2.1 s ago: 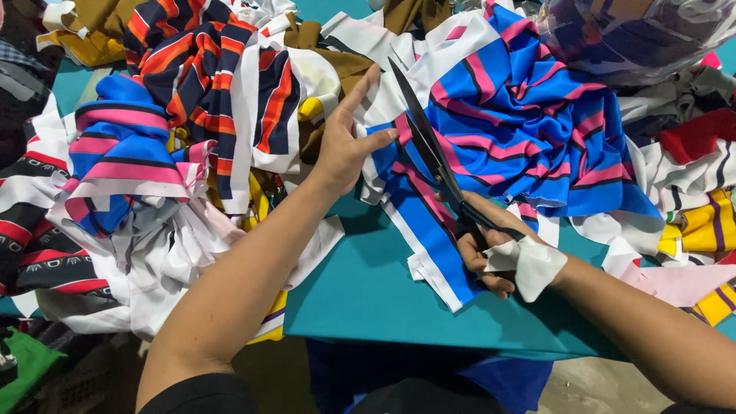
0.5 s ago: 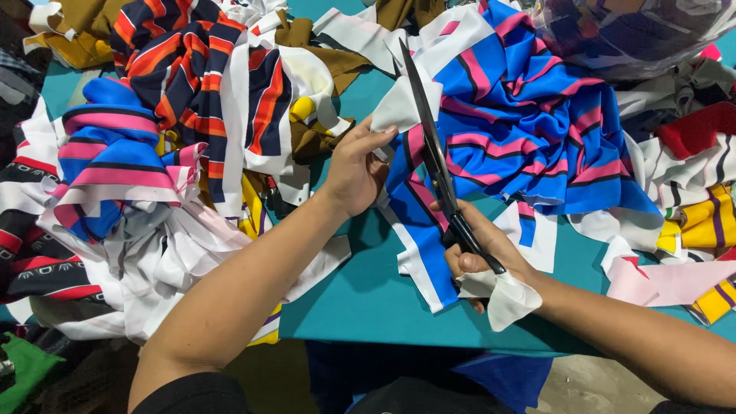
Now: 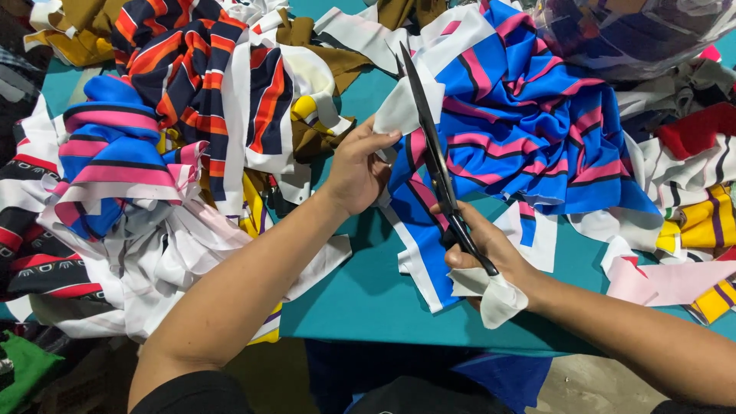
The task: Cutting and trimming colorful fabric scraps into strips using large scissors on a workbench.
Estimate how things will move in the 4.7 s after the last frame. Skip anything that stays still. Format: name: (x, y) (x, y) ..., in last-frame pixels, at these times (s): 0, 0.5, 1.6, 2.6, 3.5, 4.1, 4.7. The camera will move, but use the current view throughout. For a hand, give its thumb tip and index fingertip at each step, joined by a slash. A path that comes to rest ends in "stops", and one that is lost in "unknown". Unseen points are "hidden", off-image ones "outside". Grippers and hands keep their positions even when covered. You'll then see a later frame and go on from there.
large black scissors: (442, 178) (442, 179) (514, 142) stops
blue, pink and white fabric strip: (409, 190) (410, 190) (424, 212) (430, 220) (411, 186) (457, 225) (470, 181)
left hand: (391, 136)/(398, 110) (404, 150)/(413, 121) (422, 161)/(424, 151) (435, 178)/(443, 171) (343, 91)/(325, 80) (447, 193)/(451, 177) (448, 184)/(437, 183)
right hand: (444, 258)/(430, 211) (449, 247)/(433, 210) (543, 160)/(585, 130) (514, 185)/(506, 165) (459, 249)/(441, 244) (468, 233)/(447, 180) (481, 221)/(477, 136)

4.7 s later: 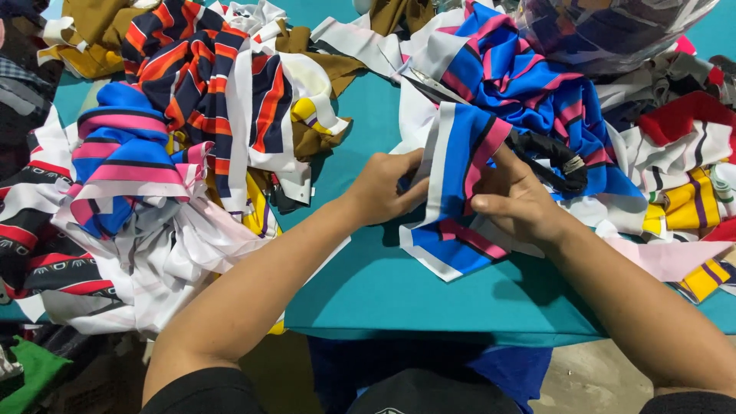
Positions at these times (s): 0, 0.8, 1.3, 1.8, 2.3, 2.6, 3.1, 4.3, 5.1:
blue, pink and white fabric strip: (460, 167) (439, 164) (449, 176) (416, 167) (415, 176) (429, 188) (430, 186) (430, 157) (376, 128)
left hand: (440, 171)/(430, 172) (396, 154)/(424, 122) (375, 134)/(427, 132) (360, 97)/(344, 86) (348, 116)/(343, 103) (442, 200)/(457, 148) (412, 153)/(416, 140) (352, 97)/(357, 102) (441, 175)/(415, 134)
right hand: (472, 204)/(464, 125) (438, 183)/(437, 182) (466, 177)/(468, 186) (445, 208)/(424, 186) (446, 185)/(431, 177) (448, 187)/(435, 182) (447, 190)/(439, 189) (463, 189)/(453, 186) (417, 116)/(399, 102)

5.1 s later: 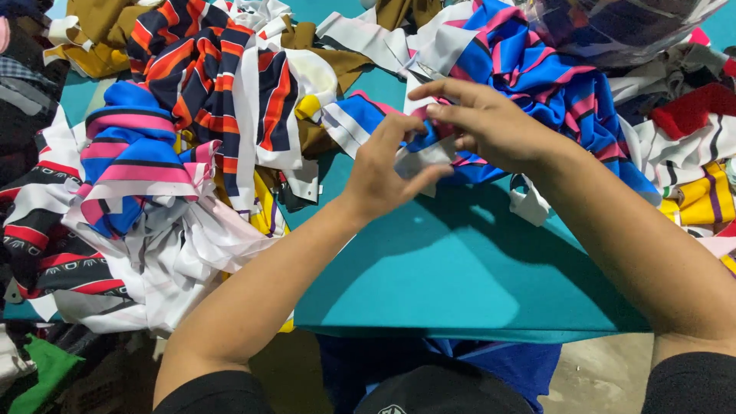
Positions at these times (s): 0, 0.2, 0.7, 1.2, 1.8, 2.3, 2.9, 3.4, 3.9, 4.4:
blue, pink and white fabric strip: (385, 124) (376, 122) (383, 122) (387, 128) (383, 127) (414, 135) (450, 140) (430, 140) stops
left hand: (452, 172)/(426, 131) (433, 165)/(432, 132) (421, 144)/(421, 142) (441, 191)/(427, 166) (432, 160)/(431, 151) (468, 149)/(460, 134) (449, 116)/(455, 141) (484, 140)/(455, 177) (467, 149)/(446, 178) (475, 142)/(457, 178)
right hand: (427, 112)/(408, 98) (444, 153)/(423, 102) (536, 271)/(565, 233) (541, 272)/(551, 227) (556, 148)/(586, 123) (479, 153)/(479, 135) (525, 129)/(517, 121) (503, 141)/(503, 138) (497, 143)/(498, 141) (487, 152)/(487, 147)

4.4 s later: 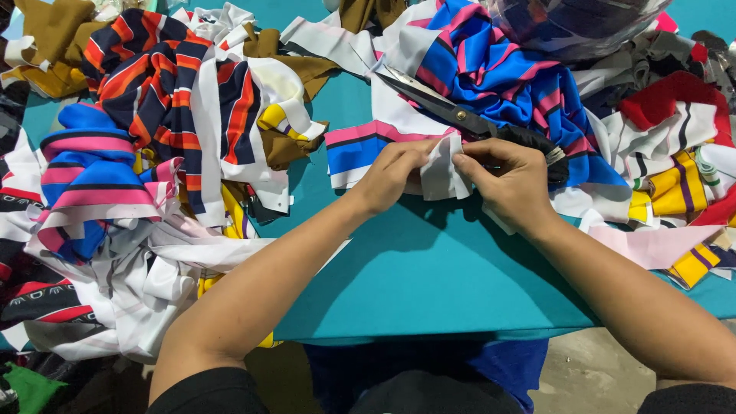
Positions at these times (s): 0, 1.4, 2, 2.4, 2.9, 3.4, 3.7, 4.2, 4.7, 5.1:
blue, pink and white fabric strip: (391, 143) (451, 140) (449, 174) (469, 193) (480, 219) (505, 175) (484, 168) (478, 158) (483, 158) (489, 158)
left hand: (439, 146)/(423, 184) (432, 131)/(397, 148) (430, 156)/(428, 153) (452, 190)/(449, 189) (467, 223)/(452, 213) (356, 202)/(350, 219) (340, 194)/(332, 191) (324, 187)/(325, 174) (334, 195)/(335, 160) (356, 204)/(361, 196)
right hand: (455, 155)/(455, 149) (528, 112)/(516, 110) (521, 181)/(507, 177) (527, 189)/(526, 185) (536, 219)/(524, 220) (666, 127)/(657, 128) (647, 121)/(643, 114) (651, 127)/(661, 99) (655, 136)/(648, 112) (639, 135)/(646, 113)

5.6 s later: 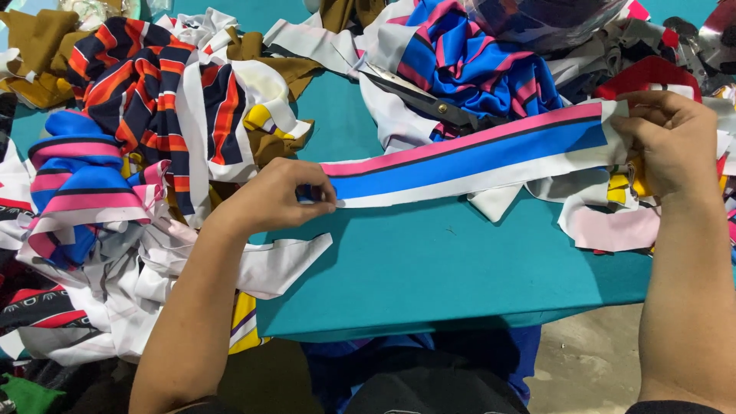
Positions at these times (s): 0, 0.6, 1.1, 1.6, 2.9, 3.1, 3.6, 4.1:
blue, pink and white fabric strip: (471, 155) (466, 157) (447, 159) (452, 166) (361, 185) (433, 166) (400, 162) (412, 152)
left hand: (333, 210)/(334, 206) (319, 178)/(312, 172) (285, 173)/(280, 144) (338, 182)/(338, 155) (451, 146)/(451, 155) (406, 142)/(412, 157) (328, 80)/(338, 105) (209, 72)/(206, 69)
right hand: (616, 122)/(620, 101) (618, 120)/(628, 93) (606, 136)/(619, 105) (604, 134)/(608, 109) (472, 152)/(446, 117) (452, 145)/(430, 112) (437, 185)/(400, 169) (557, 193)/(521, 187)

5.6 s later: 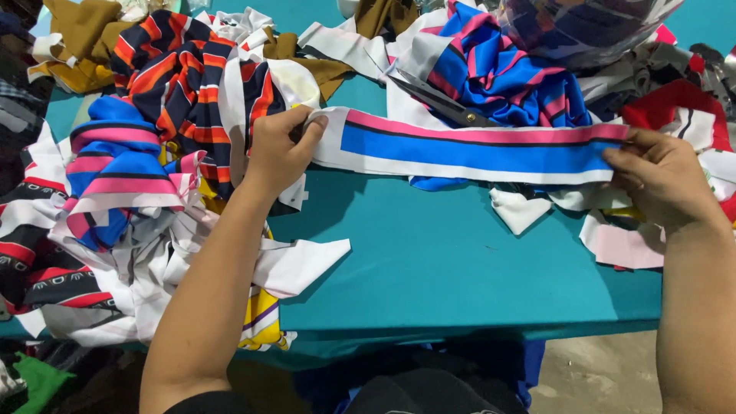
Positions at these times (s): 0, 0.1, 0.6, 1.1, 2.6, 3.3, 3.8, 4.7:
blue, pink and white fabric strip: (466, 149) (467, 149) (472, 149) (469, 149) (468, 151) (470, 149) (470, 152) (489, 142)
left hand: (324, 118)/(327, 125) (324, 118)/(315, 140) (330, 124)/(329, 133) (335, 129)/(335, 132) (335, 130)/(335, 125) (335, 130)/(336, 129) (336, 130)/(335, 130) (332, 124)/(330, 135)
right hand: (604, 154)/(598, 138) (605, 159)/(607, 158) (614, 144)/(620, 145) (609, 146)/(608, 141) (603, 153)/(602, 148) (604, 150)/(601, 147) (603, 154)/(600, 151) (646, 129)/(652, 128)

